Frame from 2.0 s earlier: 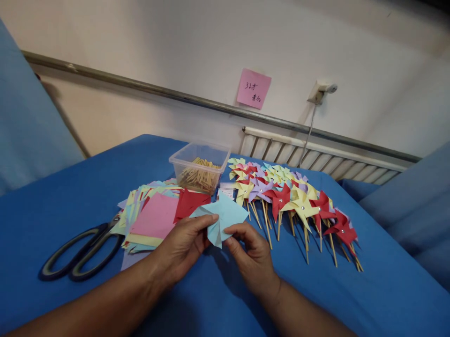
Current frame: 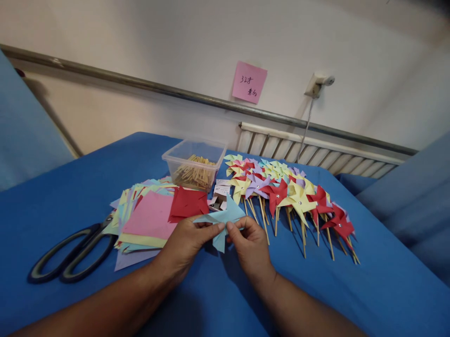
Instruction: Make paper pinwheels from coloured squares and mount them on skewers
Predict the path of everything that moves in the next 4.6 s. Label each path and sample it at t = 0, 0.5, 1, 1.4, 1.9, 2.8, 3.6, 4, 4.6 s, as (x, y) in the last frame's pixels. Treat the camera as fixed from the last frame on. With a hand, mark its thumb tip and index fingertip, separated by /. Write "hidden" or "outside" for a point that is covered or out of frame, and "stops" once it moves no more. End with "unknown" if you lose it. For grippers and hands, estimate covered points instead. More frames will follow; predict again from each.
light blue paper pinwheel: (224, 221) (224, 222) (223, 233) (220, 239) (230, 221) (216, 216) (223, 220) (221, 221) (223, 224)
left hand: (227, 225)/(226, 228) (226, 224)/(223, 222) (224, 234)/(223, 227) (224, 242)/(222, 229) (231, 224)/(232, 226) (215, 214)/(216, 216) (226, 225)/(226, 224) (224, 224)/(223, 228) (224, 227)/(222, 230)
right hand: (227, 222)/(233, 233) (226, 224)/(231, 233) (235, 220)/(233, 216) (219, 239)/(225, 227) (232, 219)/(240, 212) (223, 237)/(219, 231) (224, 226)/(230, 235) (224, 226)/(231, 234) (229, 227)/(233, 216)

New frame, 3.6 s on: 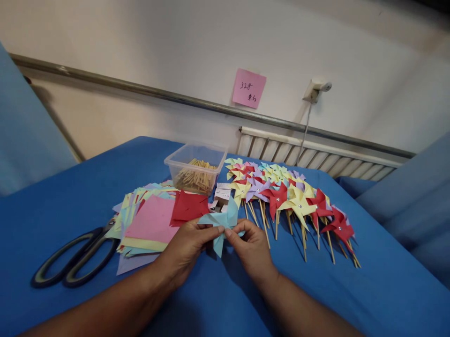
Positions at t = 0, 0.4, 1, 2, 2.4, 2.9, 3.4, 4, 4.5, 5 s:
light blue paper pinwheel: (224, 224) (222, 224) (225, 227) (224, 234) (200, 202) (192, 197) (193, 198) (194, 198) stops
left hand: (227, 229)/(227, 228) (226, 228)/(224, 232) (225, 231)/(224, 233) (233, 239)/(231, 231) (204, 206)/(202, 208) (197, 201)/(195, 198) (195, 202)/(193, 197) (197, 202)/(197, 199) stops
right hand: (226, 229)/(232, 238) (226, 229)/(232, 238) (230, 230)/(234, 219) (225, 231)/(231, 222) (232, 219)/(231, 219) (216, 207)/(212, 207) (217, 208)/(216, 206) (218, 211)/(214, 209) (221, 209)/(215, 206) (224, 209)/(219, 208)

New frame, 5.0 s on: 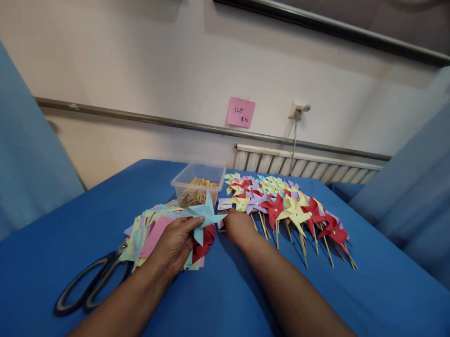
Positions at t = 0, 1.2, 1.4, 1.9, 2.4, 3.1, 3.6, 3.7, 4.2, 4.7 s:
light blue paper pinwheel: (206, 215) (215, 223) (217, 225) (218, 226) (220, 229) (222, 231) (223, 233) (224, 234) (228, 238) (228, 239)
left hand: (208, 218)/(207, 216) (217, 225)/(215, 230) (219, 227)/(216, 234) (220, 227)/(218, 235) (222, 230)/(220, 237) (224, 231)/(223, 235) (223, 232)/(221, 236) (224, 234)/(222, 236) (233, 241)/(231, 239) (235, 242)/(232, 238)
right hand: (229, 223)/(224, 222) (234, 248)/(233, 250) (236, 245)/(234, 247) (235, 247)/(235, 251) (238, 248)/(237, 252) (238, 251)/(238, 255) (244, 242)/(241, 245) (248, 235)/(244, 237) (236, 245)/(231, 248) (237, 243)/(233, 247)

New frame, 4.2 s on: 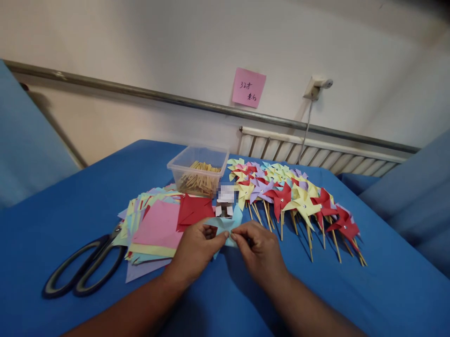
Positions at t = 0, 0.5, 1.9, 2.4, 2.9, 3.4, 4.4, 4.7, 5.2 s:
light blue paper pinwheel: (227, 228) (227, 229) (231, 231) (231, 231) (227, 232) (216, 227) (241, 257) stops
left hand: (232, 232)/(230, 229) (234, 233)/(232, 229) (237, 234)/(232, 228) (233, 234)/(227, 222) (228, 234)/(237, 229) (222, 223)/(227, 221) (237, 260)/(239, 256) (238, 259)/(240, 254) (241, 260)/(240, 257)
right hand: (235, 236)/(230, 239) (237, 234)/(232, 238) (232, 232)/(230, 228) (245, 236)/(237, 233) (243, 237)/(228, 237) (231, 250)/(217, 235) unknown

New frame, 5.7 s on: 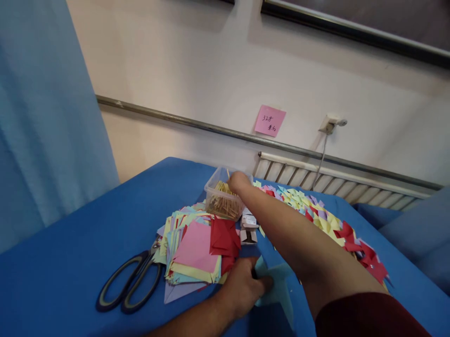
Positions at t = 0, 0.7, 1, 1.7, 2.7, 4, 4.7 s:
light blue paper pinwheel: (277, 284) (266, 256) stops
left hand: (274, 285)/(274, 282) (275, 254)/(268, 255) (276, 252)/(269, 253) (276, 254)/(271, 256) stops
right hand: (226, 178)/(228, 175) (276, 269)/(276, 285) (276, 268)/(276, 283) (278, 269)/(279, 281) (274, 271)/(279, 282) (273, 272)/(279, 284) (279, 266)/(277, 282)

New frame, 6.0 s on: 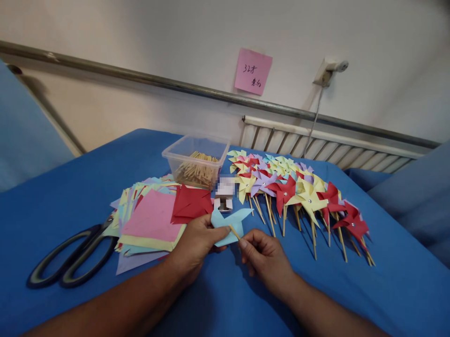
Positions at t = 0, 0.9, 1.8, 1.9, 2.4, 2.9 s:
wooden skewer: (238, 238) (238, 240) (239, 238) (242, 234) (255, 234) (252, 277)
right hand: (239, 239)/(243, 253) (238, 242)/(243, 253) (239, 240)/(244, 251) (242, 236)/(245, 247) (256, 232)/(253, 235) (242, 249)/(239, 249)

